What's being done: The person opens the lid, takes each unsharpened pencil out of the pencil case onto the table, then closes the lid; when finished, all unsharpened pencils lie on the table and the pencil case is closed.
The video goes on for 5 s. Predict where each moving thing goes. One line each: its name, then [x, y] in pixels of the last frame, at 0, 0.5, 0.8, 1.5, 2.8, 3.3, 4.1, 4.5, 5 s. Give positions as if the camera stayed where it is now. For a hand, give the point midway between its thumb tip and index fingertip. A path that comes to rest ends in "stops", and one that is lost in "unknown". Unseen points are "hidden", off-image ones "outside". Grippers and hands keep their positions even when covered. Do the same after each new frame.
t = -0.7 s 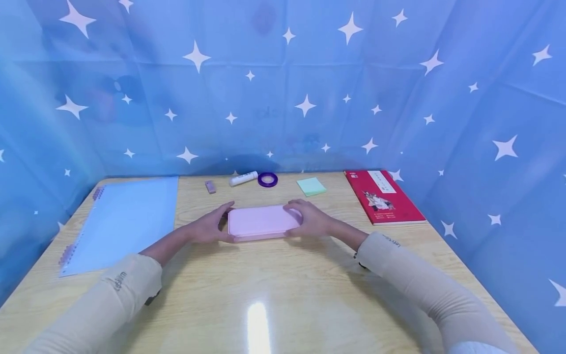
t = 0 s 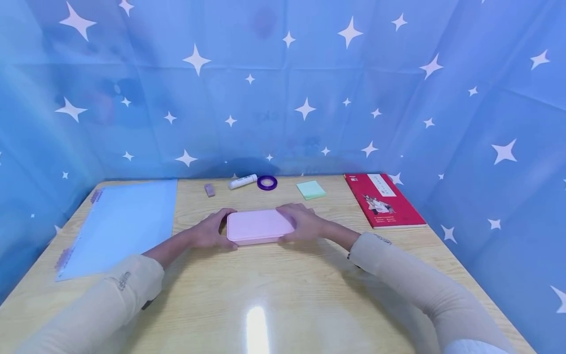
pink pencil case: [261, 226] [260, 226] [260, 226] [260, 226] [259, 225] [260, 224] [264, 225] [265, 219] [265, 215]
right hand: [285, 224] [282, 225] [281, 224] [281, 224] [280, 223] [280, 222] [282, 208] [295, 193] [297, 186]

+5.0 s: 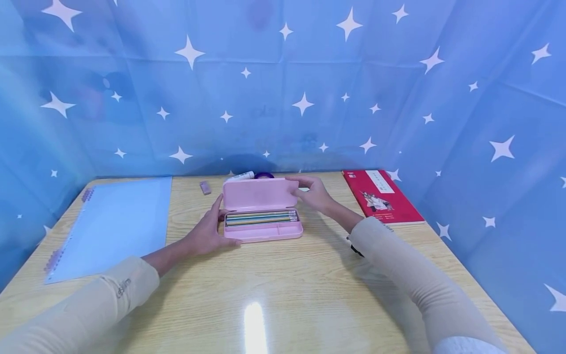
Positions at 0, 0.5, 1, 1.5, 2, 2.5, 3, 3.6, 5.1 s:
teal striped pencil: [260, 218] [260, 218] [260, 218] [260, 218] [260, 218] [261, 219] [261, 219] [262, 219] [282, 240]
right hand: [294, 184] [294, 188] [298, 198] [298, 213] [296, 217] [298, 219] [299, 219] [301, 219] [321, 235]

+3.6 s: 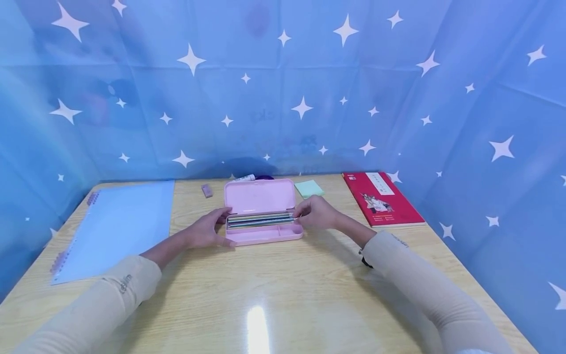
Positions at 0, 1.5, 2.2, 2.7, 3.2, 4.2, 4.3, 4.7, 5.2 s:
teal striped pencil: [263, 220] [282, 241] [276, 243] stops
right hand: [301, 220] [320, 235] [316, 242] [314, 240] [315, 241] [300, 226] stops

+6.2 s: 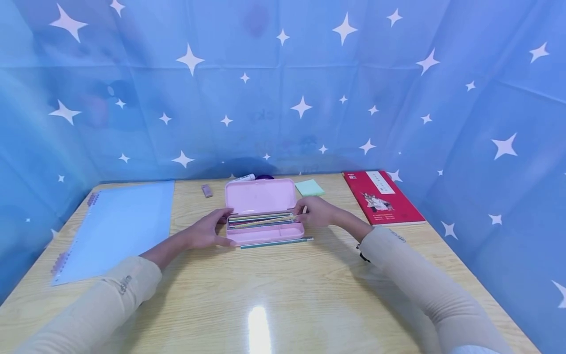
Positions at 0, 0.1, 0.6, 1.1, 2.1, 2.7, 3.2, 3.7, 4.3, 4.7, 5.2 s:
yellow striped pencil: [264, 221] [266, 222] [276, 227] [284, 246] [281, 245] stops
right hand: [303, 219] [305, 219] [310, 222] [321, 240] [321, 244] [320, 242] [319, 243] [317, 241] [314, 226] [290, 218] [287, 220]

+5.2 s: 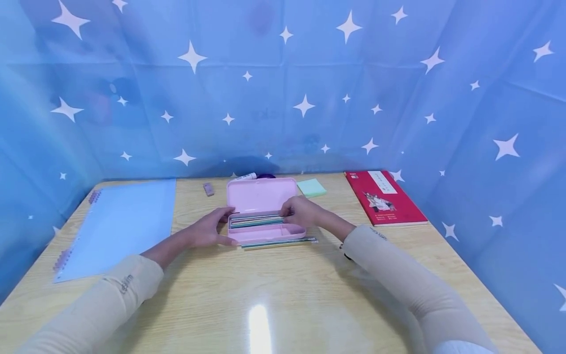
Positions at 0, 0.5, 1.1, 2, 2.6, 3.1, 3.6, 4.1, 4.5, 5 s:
yellow striped pencil: [263, 218] [264, 219] [268, 222] [289, 250] [282, 248] stops
right hand: [288, 219] [289, 220] [297, 221] [319, 249] [315, 246] [312, 249] [311, 247] [303, 228] [299, 219] [300, 222]

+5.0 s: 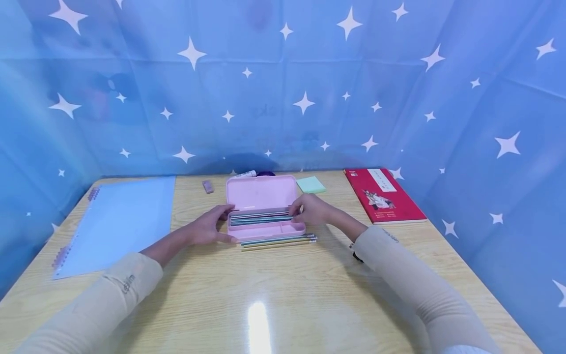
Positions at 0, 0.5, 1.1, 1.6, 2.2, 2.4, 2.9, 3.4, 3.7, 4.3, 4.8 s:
teal striped pencil: [264, 220] [266, 224] [278, 237] [283, 250] stops
right hand: [299, 219] [304, 223] [315, 237] [321, 246] [323, 246] [322, 247] [322, 248] [322, 247] stops

